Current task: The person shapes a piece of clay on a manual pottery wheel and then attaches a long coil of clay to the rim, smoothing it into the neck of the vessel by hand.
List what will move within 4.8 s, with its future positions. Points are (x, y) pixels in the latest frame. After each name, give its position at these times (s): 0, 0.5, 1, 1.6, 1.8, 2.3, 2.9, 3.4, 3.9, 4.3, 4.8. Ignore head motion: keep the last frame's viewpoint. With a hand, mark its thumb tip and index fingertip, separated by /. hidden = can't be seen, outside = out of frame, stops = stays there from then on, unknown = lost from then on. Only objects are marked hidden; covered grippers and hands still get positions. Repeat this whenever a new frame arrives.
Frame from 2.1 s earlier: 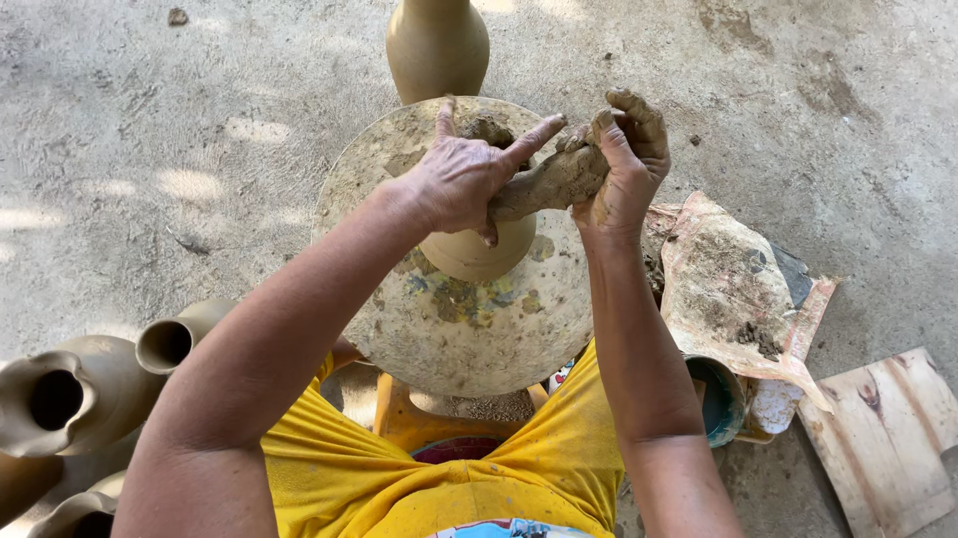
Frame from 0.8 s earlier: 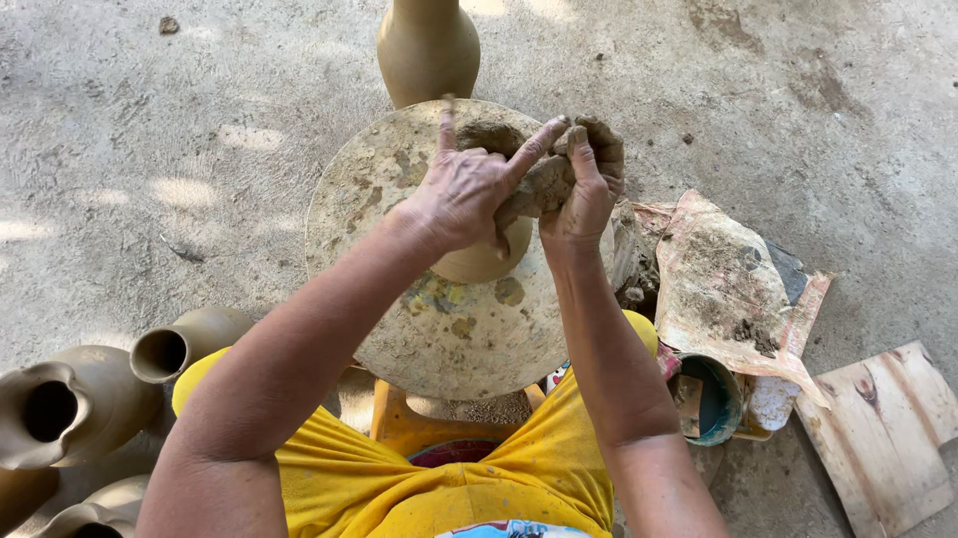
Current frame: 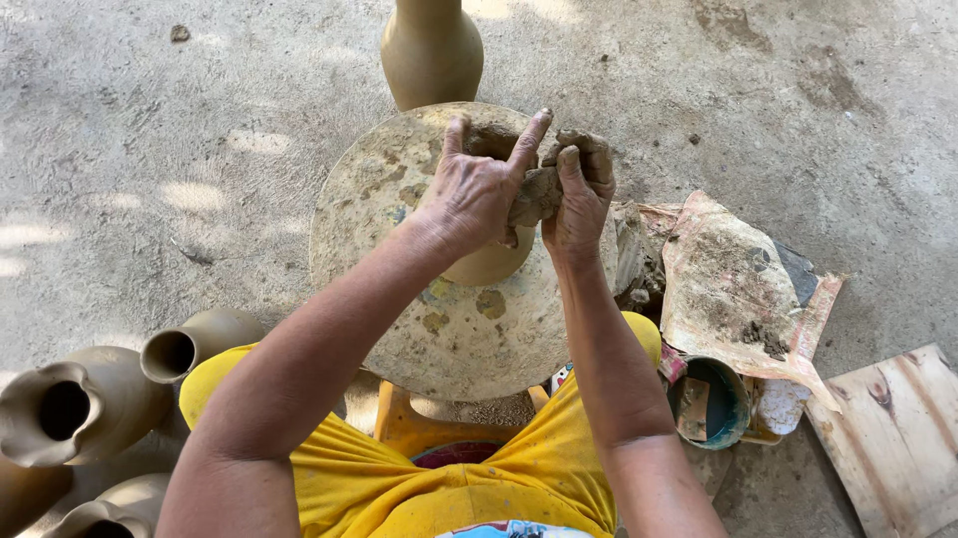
thick clay coil: (539, 188) (536, 189) (536, 187) (532, 191) (523, 195) (523, 194) (520, 193) (521, 202) (516, 207) (519, 192) (521, 187)
left hand: (503, 221)/(539, 109) (492, 196)/(537, 105) (512, 219)/(527, 103) (515, 213)/(530, 105) (503, 235)/(530, 117) (502, 228)/(531, 115) (494, 245)/(536, 111) (493, 235)/(532, 114) (498, 221)/(535, 124) (477, 199)/(526, 126) (500, 219)/(518, 117)
right hand: (570, 152)/(571, 142) (569, 157)/(568, 142) (562, 158)/(565, 133) (544, 181)/(537, 161) (529, 177)/(524, 171) (634, 229)/(659, 199) (523, 248)/(547, 220) (525, 258)/(547, 239) (539, 250)/(566, 238) (571, 214)/(612, 199) (578, 206)/(617, 196)

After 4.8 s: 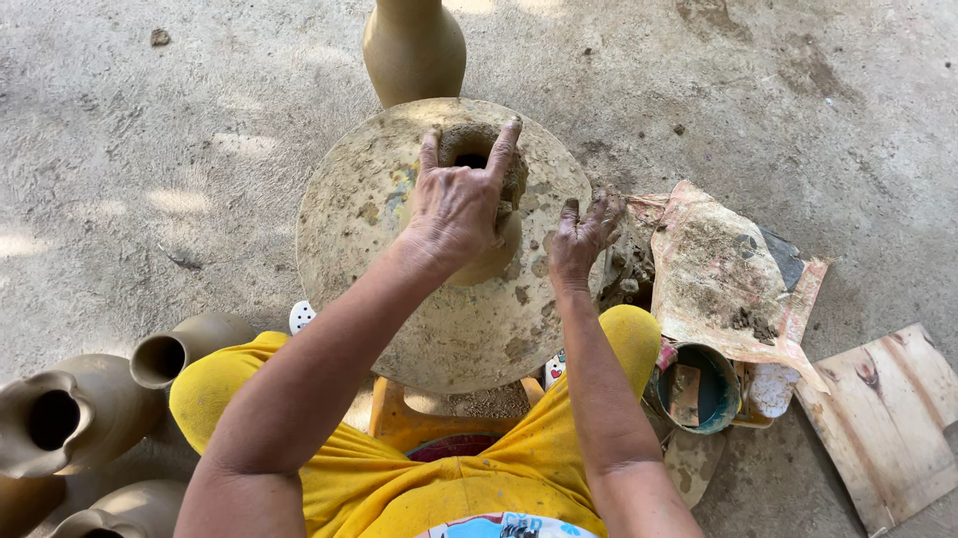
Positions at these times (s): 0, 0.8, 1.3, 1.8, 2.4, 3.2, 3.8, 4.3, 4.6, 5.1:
clay vase with thick rough rim: (473, 214) (469, 221) (468, 216) (465, 219) (460, 203) (450, 199) (463, 207) (470, 196) stops
left hand: (491, 215)/(507, 113) (508, 268)/(509, 127) (491, 242)/(506, 116) (514, 249)/(501, 136) (409, 144)/(415, 109) (343, 256)/(282, 242) (442, 258)/(380, 194) (484, 243)/(418, 199) (464, 248)/(386, 180) (484, 243)/(426, 181)
right hand: (569, 202)/(607, 191) (516, 253)/(555, 233) (501, 273)/(546, 256) (552, 233)/(585, 204) (513, 145)/(498, 132) (501, 198)/(500, 170) (499, 220)/(520, 188) (501, 224)/(532, 188) (514, 216)/(541, 168) (509, 218)/(523, 173)

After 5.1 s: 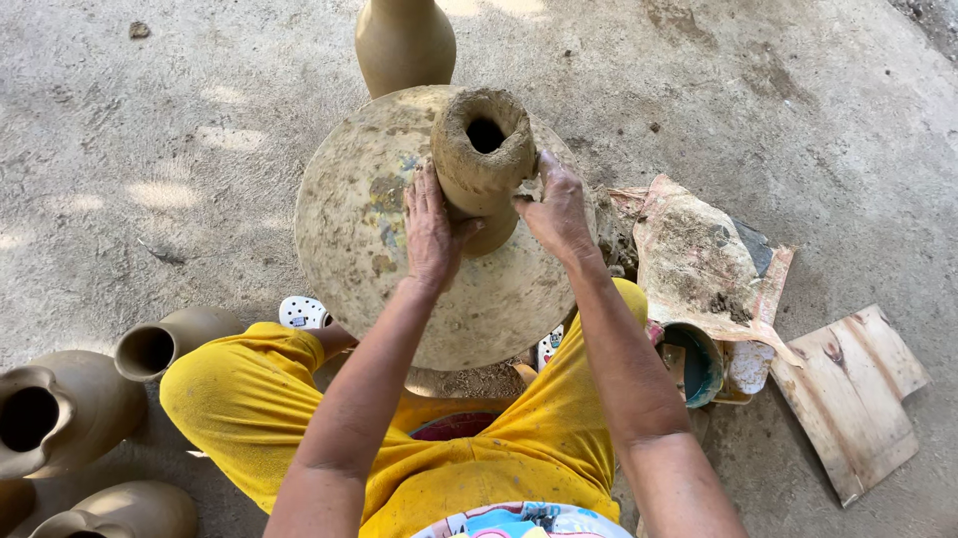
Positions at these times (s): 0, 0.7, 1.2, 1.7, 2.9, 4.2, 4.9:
left hand: (484, 227)/(429, 164) (481, 231)/(426, 157) (496, 220)/(426, 175) (469, 237)/(420, 146) (465, 231)/(432, 143) (478, 235)/(427, 158) (502, 246)/(424, 188)
right hand: (509, 201)/(522, 158) (509, 186)/(524, 133) (499, 208)/(540, 149) (507, 192)/(522, 137) (505, 197)/(521, 135) (508, 206)/(534, 149) (495, 217)/(526, 175)

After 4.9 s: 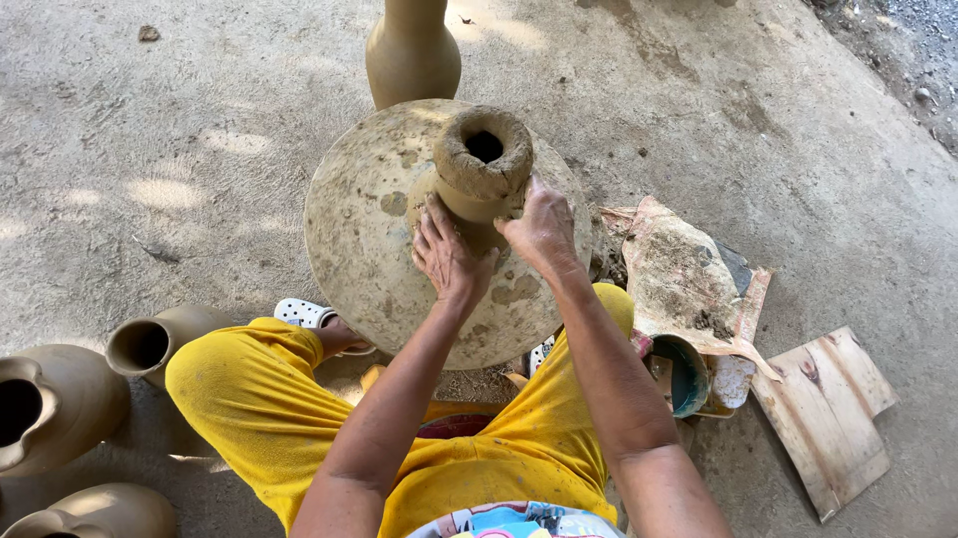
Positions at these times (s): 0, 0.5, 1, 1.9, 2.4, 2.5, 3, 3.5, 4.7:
left hand: (499, 253)/(428, 194) (503, 240)/(433, 165) (515, 219)/(444, 174) (439, 258)/(427, 226) (410, 266)/(398, 235) (404, 269)/(392, 240) (441, 244)/(392, 201) (502, 221)/(432, 168) (517, 215)/(443, 158)
right hand: (495, 223)/(525, 185) (525, 218)/(552, 164) (517, 219)/(548, 178) (510, 264)/(501, 246) (703, 222)/(737, 188) (705, 218)/(734, 196) (611, 204)/(619, 196) (543, 130)/(519, 126) (527, 205)/(533, 154)

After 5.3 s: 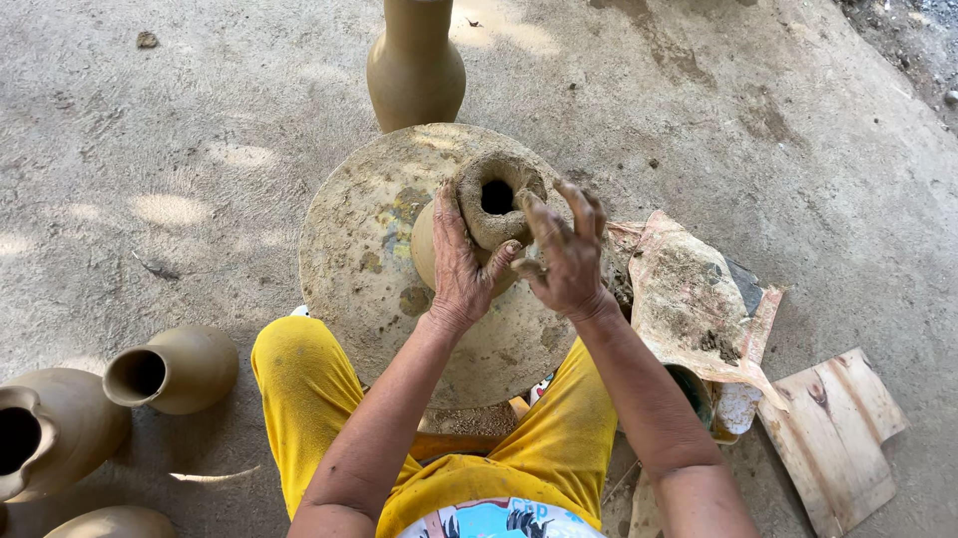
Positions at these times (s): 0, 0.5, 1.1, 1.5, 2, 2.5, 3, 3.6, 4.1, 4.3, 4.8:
clay vase with thick rough rim: (486, 223) (485, 223) (483, 224) (489, 223) (484, 221) (479, 223) (479, 226) (476, 234) (475, 235) (476, 236) (467, 239)
left hand: (520, 244)/(447, 185) (518, 245)/(447, 185) (517, 246)/(447, 186) (514, 244)/(429, 164) (523, 255)/(442, 156) (519, 230)/(452, 151) (464, 143)/(459, 112) (495, 182)/(495, 171) (485, 164)/(517, 129) (495, 166)/(515, 130) (484, 165)/(521, 121)
right hand: (512, 263)/(533, 200) (530, 258)/(532, 186) (543, 275)/(553, 204) (592, 185)/(584, 143) (561, 198)/(530, 166) (489, 245)/(490, 205) (593, 203)/(580, 165) (510, 310)/(535, 281) (492, 344)/(518, 314) (477, 358)/(504, 332) (449, 395)/(458, 365)

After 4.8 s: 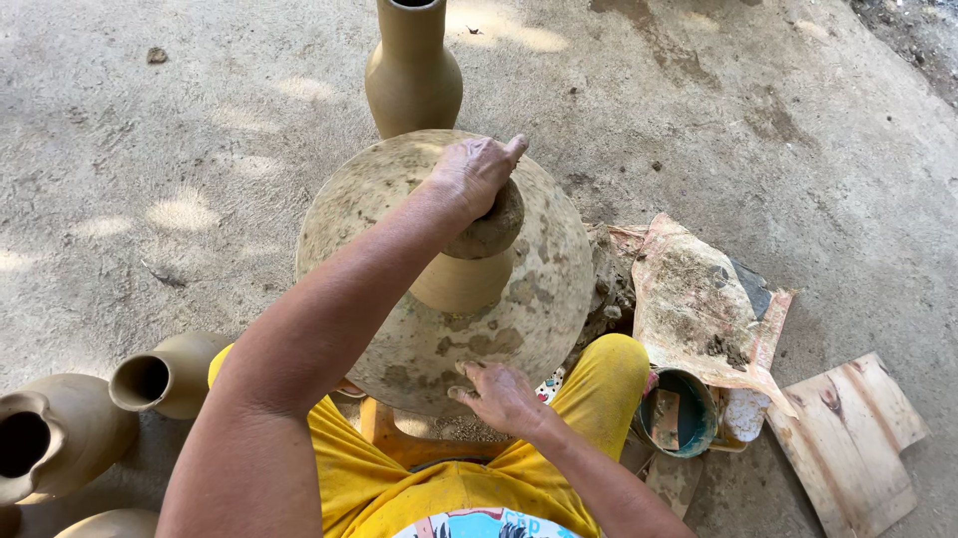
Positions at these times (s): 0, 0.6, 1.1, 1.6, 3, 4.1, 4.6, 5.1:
left hand: (485, 167)/(521, 123) (459, 174)/(503, 119) (474, 169)/(511, 106) (461, 171)/(510, 95) (479, 172)/(484, 128) (480, 172)/(488, 136) (480, 171)/(488, 132) (470, 166)/(502, 127)
right hand: (454, 396)/(464, 366) (511, 341)/(526, 308) (473, 382)/(486, 352) (506, 345)/(519, 311) (519, 340)/(534, 311) (457, 398)/(464, 364) (478, 392)/(485, 356) (498, 369)/(515, 338)

